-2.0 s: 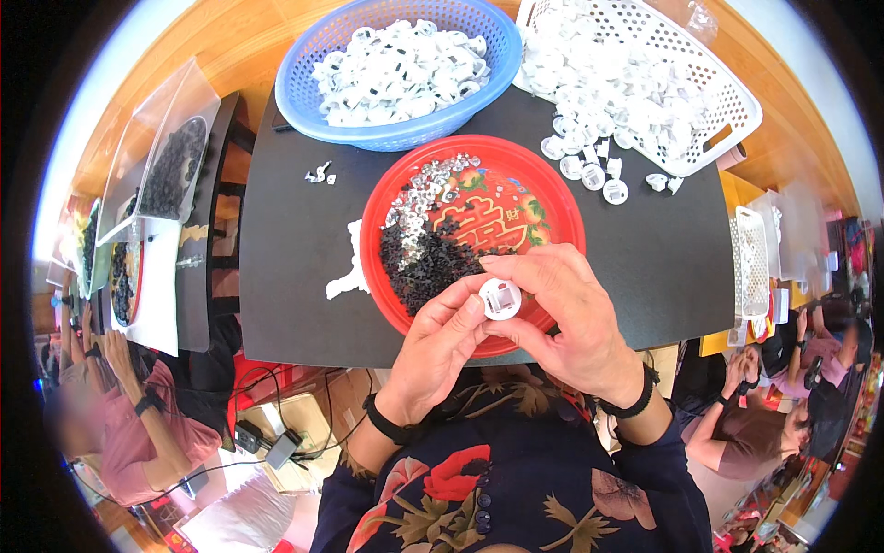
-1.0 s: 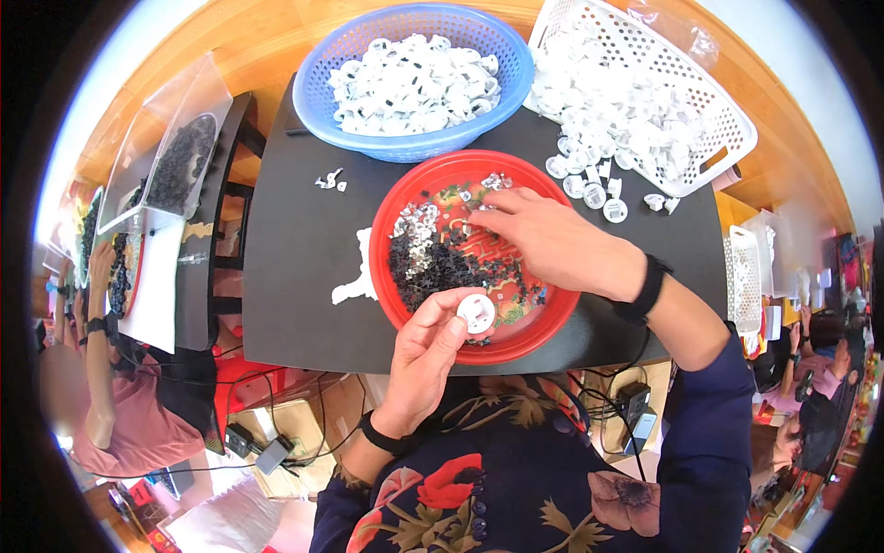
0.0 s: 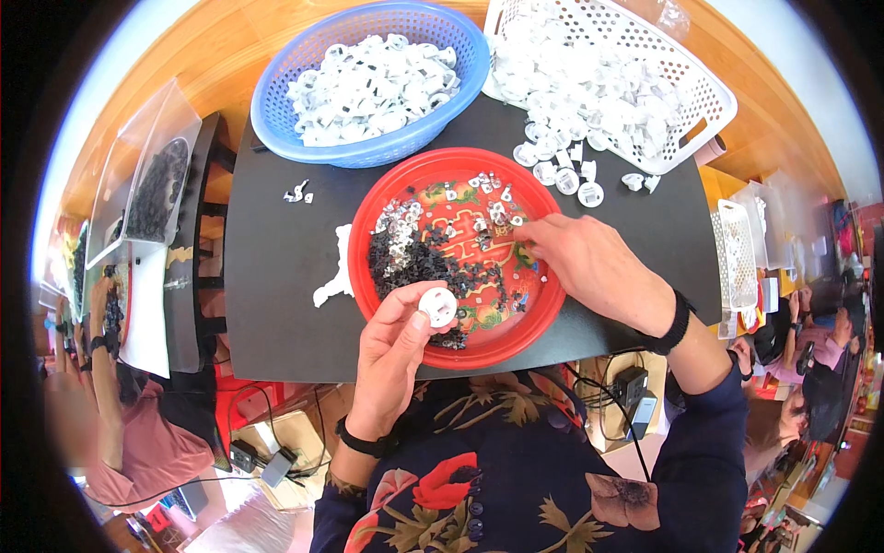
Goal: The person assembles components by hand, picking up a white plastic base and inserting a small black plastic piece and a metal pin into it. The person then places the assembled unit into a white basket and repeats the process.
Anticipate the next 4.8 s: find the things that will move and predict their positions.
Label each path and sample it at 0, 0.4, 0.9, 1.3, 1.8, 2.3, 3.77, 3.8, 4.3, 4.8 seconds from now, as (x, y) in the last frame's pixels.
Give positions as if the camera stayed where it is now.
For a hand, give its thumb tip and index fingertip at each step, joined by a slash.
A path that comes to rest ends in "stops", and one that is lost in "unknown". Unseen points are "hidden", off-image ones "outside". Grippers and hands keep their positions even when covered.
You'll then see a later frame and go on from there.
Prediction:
white round plastic base: (438, 307) (439, 306) (448, 310) (461, 299) (464, 300) (431, 290) (425, 307) (423, 304) (455, 310) (460, 303)
left hand: (421, 313)/(435, 283) (427, 313)/(437, 278) (441, 312)/(456, 284) (455, 292)/(470, 276) (457, 286)/(469, 279) (416, 281)/(428, 269) (445, 299)/(443, 285) (442, 297)/(441, 285) (446, 292)/(452, 284) (439, 286)/(462, 272)
right hand: (548, 253)/(529, 235) (497, 239)/(493, 230) (502, 237)/(503, 231) (501, 257)/(496, 255) (490, 272)/(483, 268) (519, 246)/(513, 240) (472, 284)/(466, 295) (473, 282)/(464, 289) (469, 293)/(473, 286) (473, 282)/(481, 273)

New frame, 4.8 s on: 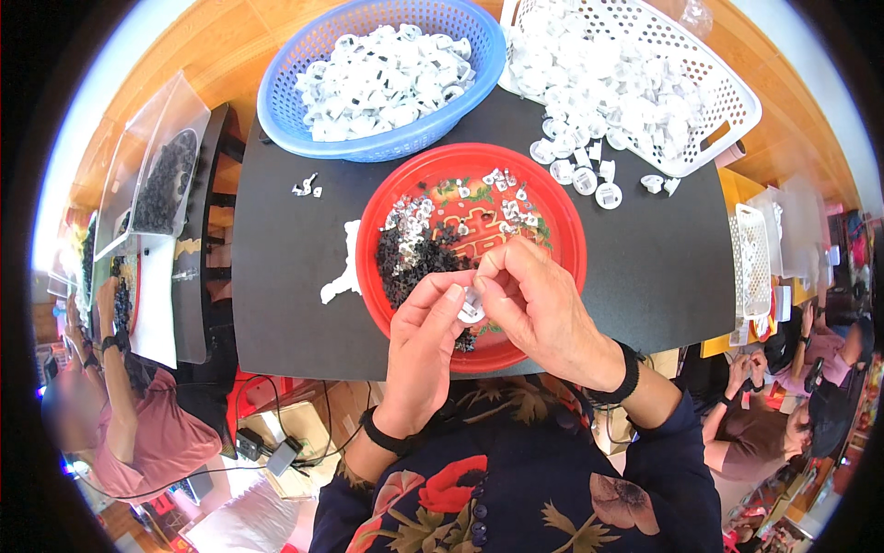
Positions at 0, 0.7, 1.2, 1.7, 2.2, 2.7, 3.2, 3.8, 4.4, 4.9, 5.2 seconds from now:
white round plastic base: (470, 306) (439, 298) (430, 322) (420, 348) (439, 350) (441, 341) (454, 307) (464, 304) (468, 305) (475, 297) (472, 289)
small metal pin: (471, 296) (439, 297) hidden hidden hidden hidden hidden hidden hidden hidden hidden
small metal pin: hidden hidden hidden hidden (458, 306) (462, 328) (466, 313) (468, 306) (471, 305) (479, 298) (476, 292)
left hand: (449, 287)/(473, 274) (417, 285)/(440, 270) (459, 315)/(461, 296) (453, 319)/(451, 303) (445, 307)/(464, 297) (414, 294)/(406, 249) (443, 322)/(399, 261) (426, 290)/(471, 268) (442, 287)/(473, 269) (443, 284)/(466, 265) (458, 296)/(469, 261)
right hand: (484, 285)/(493, 276) (485, 232)/(481, 221) (474, 290)/(490, 287) (477, 293)/(475, 296) (479, 312)/(480, 304) (475, 335)/(472, 335) (477, 316)/(466, 320) (487, 310)/(481, 296) (492, 317)/(481, 302) (485, 318)/(478, 278) (482, 310)/(477, 270)

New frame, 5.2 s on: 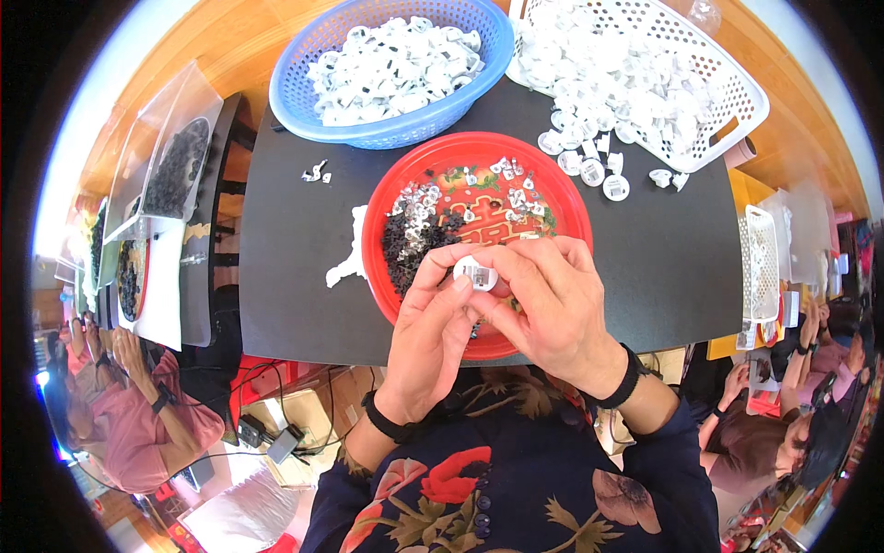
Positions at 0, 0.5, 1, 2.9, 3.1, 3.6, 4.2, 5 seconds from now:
white round plastic base: (475, 274) (474, 280) (453, 286) (455, 296) (445, 292) (450, 300) (489, 278) (480, 259)
left hand: (461, 281)/(473, 246) (464, 285)/(477, 257) (438, 288)/(454, 263) (442, 296)/(464, 275) (439, 292)/(462, 275) (474, 293)/(476, 285) (483, 257)/(508, 264) (452, 254)/(483, 224)
right hand: (485, 295)/(480, 253) (489, 305)/(484, 260) (544, 251)/(533, 222) (512, 241)/(503, 224) (506, 241)/(502, 228) (498, 287)/(483, 279) (515, 255)/(510, 244) (500, 266)/(503, 257)

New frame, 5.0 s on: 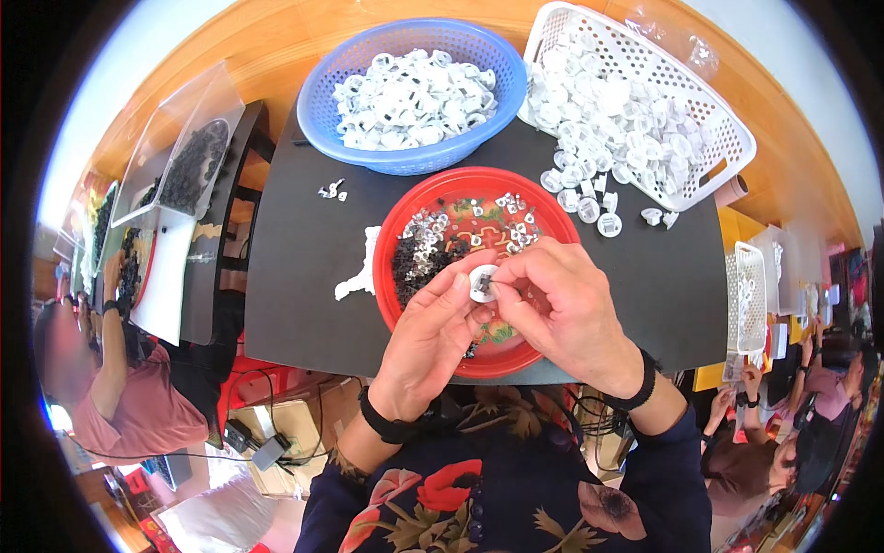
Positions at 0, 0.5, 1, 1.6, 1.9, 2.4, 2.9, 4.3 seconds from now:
white round plastic base: (483, 283) (481, 287) (476, 289) (455, 162) hidden hidden hidden hidden
white round plastic base: (609, 224) (609, 224) (609, 224) (609, 224) (609, 224) (602, 230) (530, 293) (474, 323)
left hand: (460, 277)/(487, 252) (458, 287)/(482, 259) (470, 304)/(474, 275) (462, 292)/(484, 271) (454, 297)/(482, 287) (463, 296)/(485, 292) (505, 305)/(514, 264) (492, 317)/(492, 307)
right hand: (502, 290)/(506, 282) (496, 308)/(504, 297) (491, 309)/(501, 300) (488, 168)/(490, 179) (590, 167)/(590, 167) (609, 229)/(614, 228) (550, 285)/(543, 290) (516, 312)/(517, 302)

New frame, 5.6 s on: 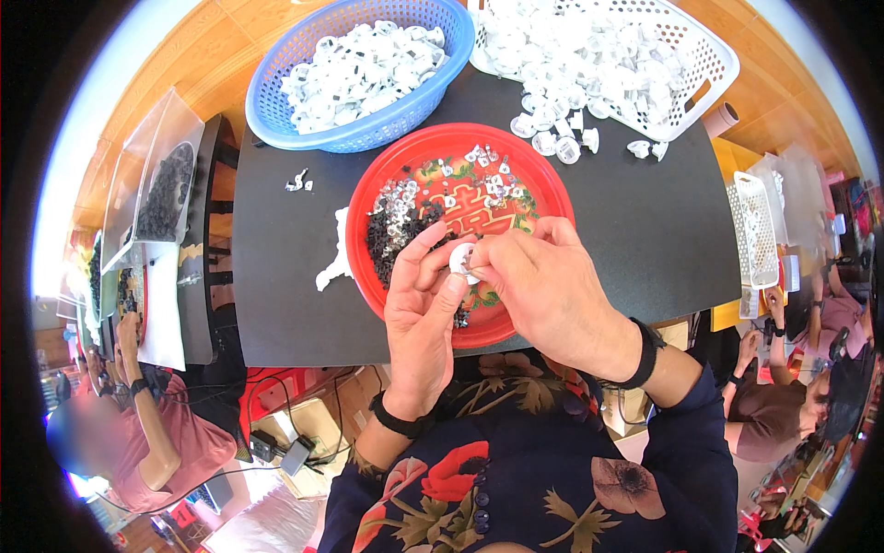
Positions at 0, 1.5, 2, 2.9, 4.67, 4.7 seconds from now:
white round plastic base: (464, 261) (459, 258) (455, 259) (462, 253) (441, 261) (439, 262)
small metal pin: (468, 257) (461, 259) hidden hidden (440, 263) (438, 265)
left hand: (455, 276)/(438, 223) (436, 266)/(443, 235) (451, 271)/(450, 239) (448, 263)/(459, 233) (405, 265)/(433, 233) (403, 268)/(430, 236)
right hand: (488, 278)/(481, 259) (480, 267)/(477, 245) (474, 265)/(475, 258) (481, 264)/(483, 255) (539, 204)/(532, 197) (539, 205)/(532, 198)

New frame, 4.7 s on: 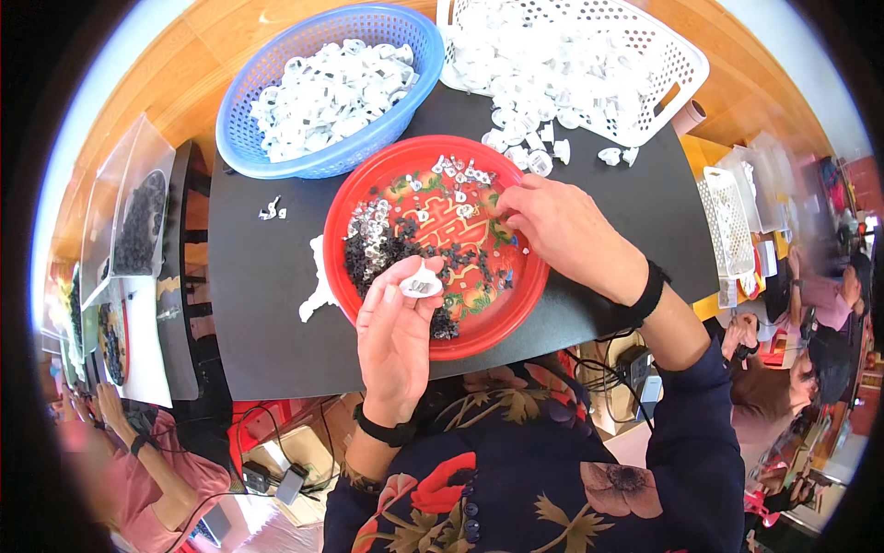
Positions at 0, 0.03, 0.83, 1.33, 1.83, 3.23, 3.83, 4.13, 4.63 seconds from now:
white round plastic base: (421, 283) (420, 285) (410, 295) (412, 294) (416, 292) (451, 122) (439, 111) (441, 112) (442, 88)
small metal pin: (420, 286) (418, 288) (409, 299) (412, 298) (415, 297) hidden hidden hidden (442, 89)
small black plastic piece: hidden hidden hidden hidden hidden (450, 89) (435, 79) (437, 81) (455, 57)
left hand: (386, 290)/(411, 256) (384, 294)/(409, 259) (377, 299)/(399, 271) (378, 297)/(402, 270) (380, 293)/(409, 269) (431, 94)/(446, 94) (414, 89)/(427, 87) (415, 90)/(426, 86) (409, 81)/(438, 62)
right hand: (514, 218)/(507, 212) (514, 219)/(507, 213) (497, 234)/(496, 233) (494, 253)/(487, 242) (487, 256)/(479, 245) (471, 84)/(466, 78) (458, 87)/(459, 70) (461, 90)/(458, 70) (471, 73)/(475, 55)

